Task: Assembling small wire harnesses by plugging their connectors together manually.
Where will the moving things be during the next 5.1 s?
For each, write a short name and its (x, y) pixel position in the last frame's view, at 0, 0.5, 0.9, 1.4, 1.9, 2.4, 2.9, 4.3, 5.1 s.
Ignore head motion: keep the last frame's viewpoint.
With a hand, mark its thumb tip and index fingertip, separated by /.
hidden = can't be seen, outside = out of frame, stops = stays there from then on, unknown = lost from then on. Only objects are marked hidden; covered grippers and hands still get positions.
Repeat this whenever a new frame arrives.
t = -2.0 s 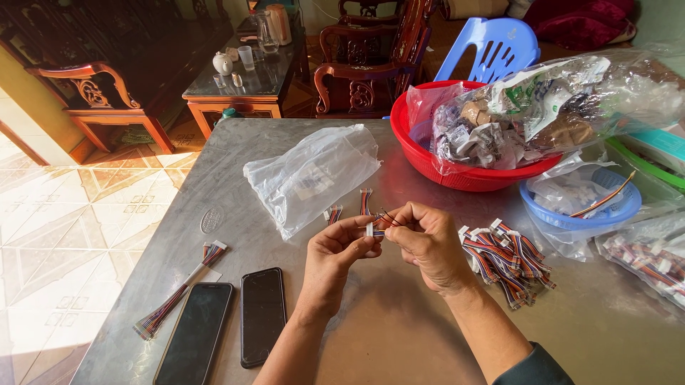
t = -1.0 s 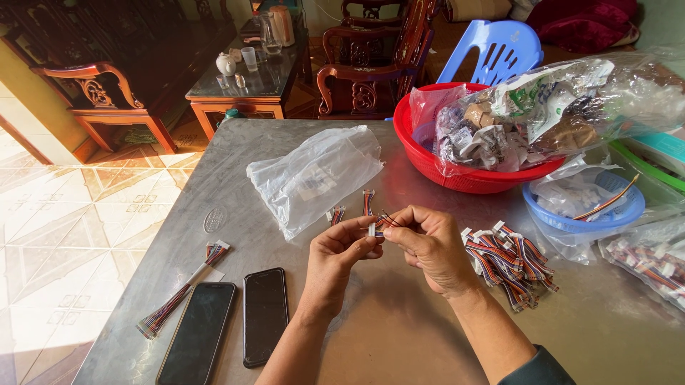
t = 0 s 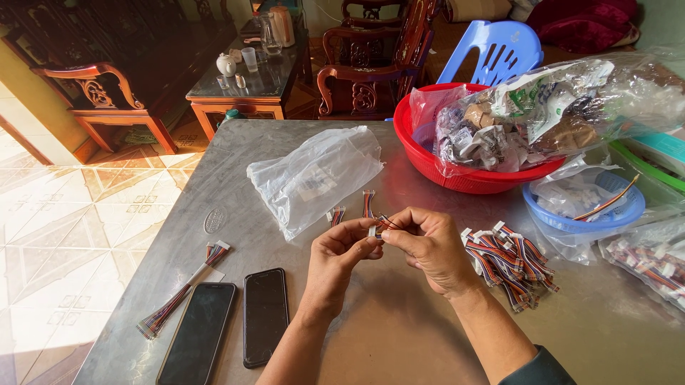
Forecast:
left hand: (376, 239)/(375, 220) (373, 234)/(374, 225) (369, 231)/(372, 234) (373, 240)/(377, 225) (373, 237)/(377, 222) (373, 238)/(377, 220) (372, 237)/(377, 221) (369, 233)/(373, 228) (372, 236)/(376, 228)

